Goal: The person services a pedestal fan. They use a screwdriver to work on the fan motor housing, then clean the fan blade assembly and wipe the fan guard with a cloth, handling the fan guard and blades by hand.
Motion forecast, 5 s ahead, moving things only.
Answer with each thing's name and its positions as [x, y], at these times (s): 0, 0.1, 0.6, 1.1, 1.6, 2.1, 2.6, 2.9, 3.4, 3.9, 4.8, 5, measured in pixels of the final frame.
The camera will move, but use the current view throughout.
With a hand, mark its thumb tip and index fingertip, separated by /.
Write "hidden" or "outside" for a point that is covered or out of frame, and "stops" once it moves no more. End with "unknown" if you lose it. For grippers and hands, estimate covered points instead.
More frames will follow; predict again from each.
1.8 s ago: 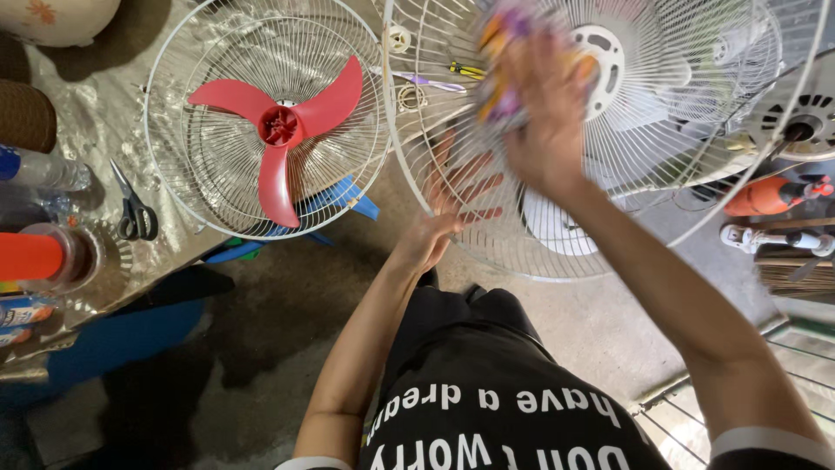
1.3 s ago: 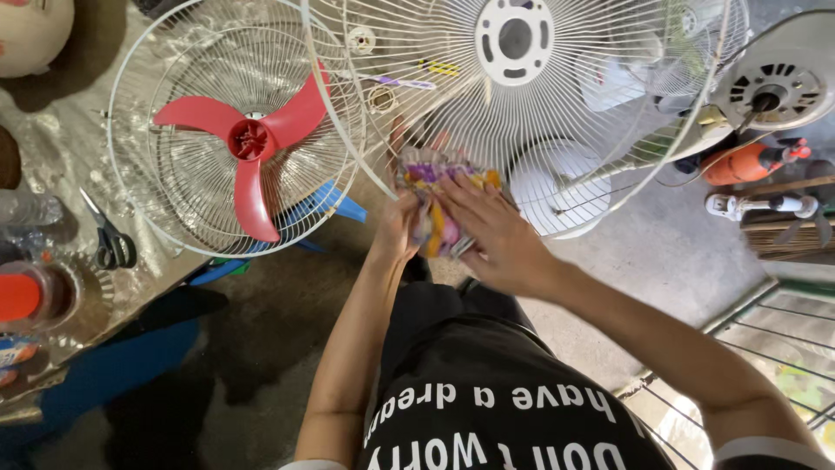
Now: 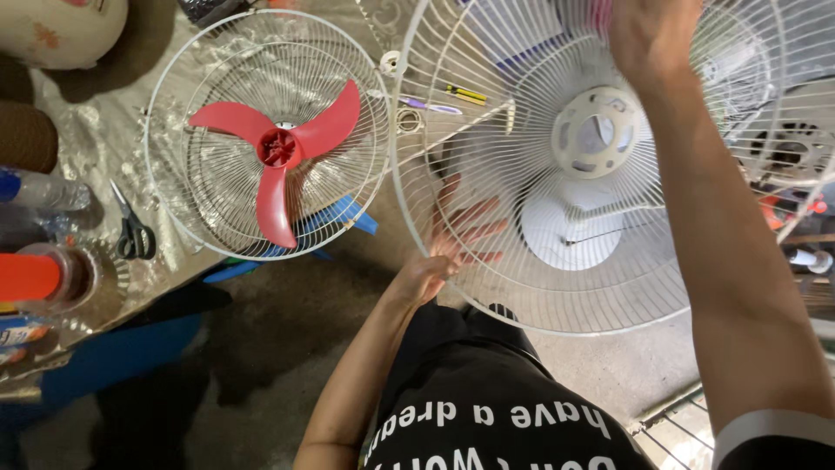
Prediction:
white wire fan guard with slotted hub: [595, 133] [597, 132] [588, 97] [384, 92] [237, 118] [297, 99] [428, 76] [498, 80] [558, 103] [638, 131] outside outside
colorful floral cloth: [603, 16] [572, 7] [512, 55] [644, 52] [485, 86] stops
purple and white toothbrush: [416, 103] [416, 103] [416, 103] [416, 103] [416, 103] [428, 109] [441, 115] [348, 110] [433, 135] [578, 208] outside outside
left hand: [464, 278]/[455, 177] [464, 270]/[458, 173] [453, 253]/[446, 159] [326, 259]/[291, 182] [231, 287]/[189, 225] [274, 266]/[257, 203] [369, 250]/[360, 167] [414, 252]/[404, 164] [443, 269]/[445, 171] [486, 289]/[497, 183] [605, 356]/[656, 260] [606, 354]/[666, 263]
right hand: outside/[632, 11] [581, 25]/[582, 12] [514, 79]/[513, 30] [693, 17]/outside [503, 109]/[503, 66] [503, 149]/[486, 151] [599, 106]/[600, 101] [528, 121]/[539, 107] [591, 147]/[601, 139] [648, 183]/[666, 172] [821, 306]/outside [829, 307]/outside

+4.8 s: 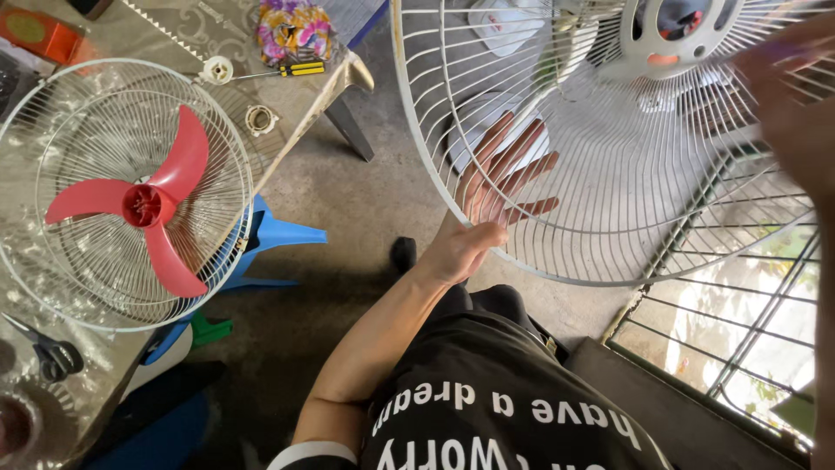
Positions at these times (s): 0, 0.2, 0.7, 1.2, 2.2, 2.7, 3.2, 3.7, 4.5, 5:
white wire fan guard with slotted hub: [665, 46] [678, 48] [684, 47] [688, 42] [700, 41] [682, 29] [694, 28] [695, 26] [695, 6] outside
purple and white toothbrush: [711, 63] [698, 68] [719, 53] [603, 81] [544, 107] [549, 134] [623, 88] [633, 90] [690, 17] [618, 19]
left hand: [510, 237]/[508, 122] [513, 235]/[517, 121] [513, 233]/[521, 115] [525, 229]/[528, 112] [543, 219]/[538, 135] [545, 201]/[520, 97] [543, 206]/[528, 101] [546, 203]/[528, 95] [548, 210]/[520, 100] [548, 211]/[512, 102]
right hand: [672, 86]/[692, 77] [680, 83]/[699, 76] [714, 83]/[740, 72] [630, 96]/[651, 96] [600, 169]/[586, 145] [602, 178]/[585, 149] [621, 169]/[610, 142] [645, 159]/[638, 140] [647, 133]/[647, 85] [608, 131]/[605, 87]

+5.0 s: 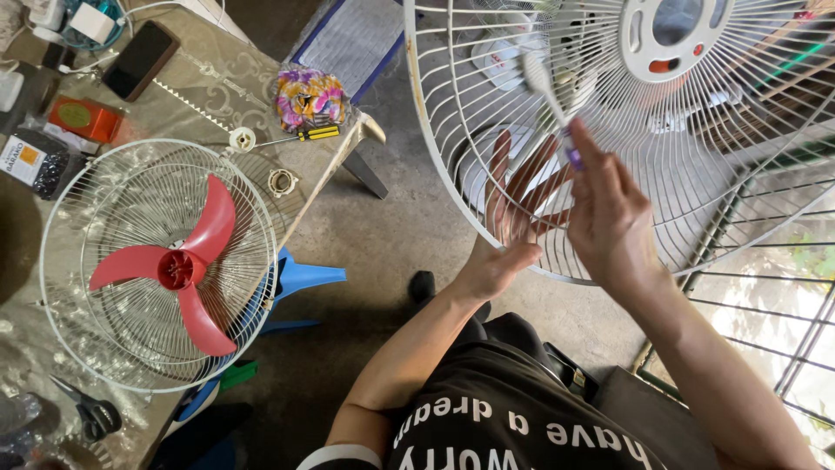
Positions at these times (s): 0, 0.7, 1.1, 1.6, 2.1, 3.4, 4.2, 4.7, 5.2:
white wire fan guard with slotted hub: [665, 46] [661, 46] [683, 67] [687, 112] [681, 111] [652, 98] [656, 108] [637, 104] [635, 94]
purple and white toothbrush: [558, 115] [498, 124] [537, 110] [590, 89] [551, 137] [572, 261] [627, 228] [606, 249] [643, 244]
left hand: [545, 245]/[503, 145] [544, 250]/[505, 158] [516, 244]/[495, 129] [525, 251]/[519, 133] [525, 252]/[522, 141] [527, 222]/[495, 121] [529, 223]/[494, 116] [516, 218]/[484, 106] [506, 225]/[479, 107]
right hand: [598, 163]/[589, 125] [534, 168]/[521, 134] [584, 110]/[551, 105] [632, 78]/[600, 76] [601, 130]/[583, 125] [632, 268]/[615, 245] [658, 264]/[637, 233] [655, 280]/[635, 259] [716, 253]/[682, 234]

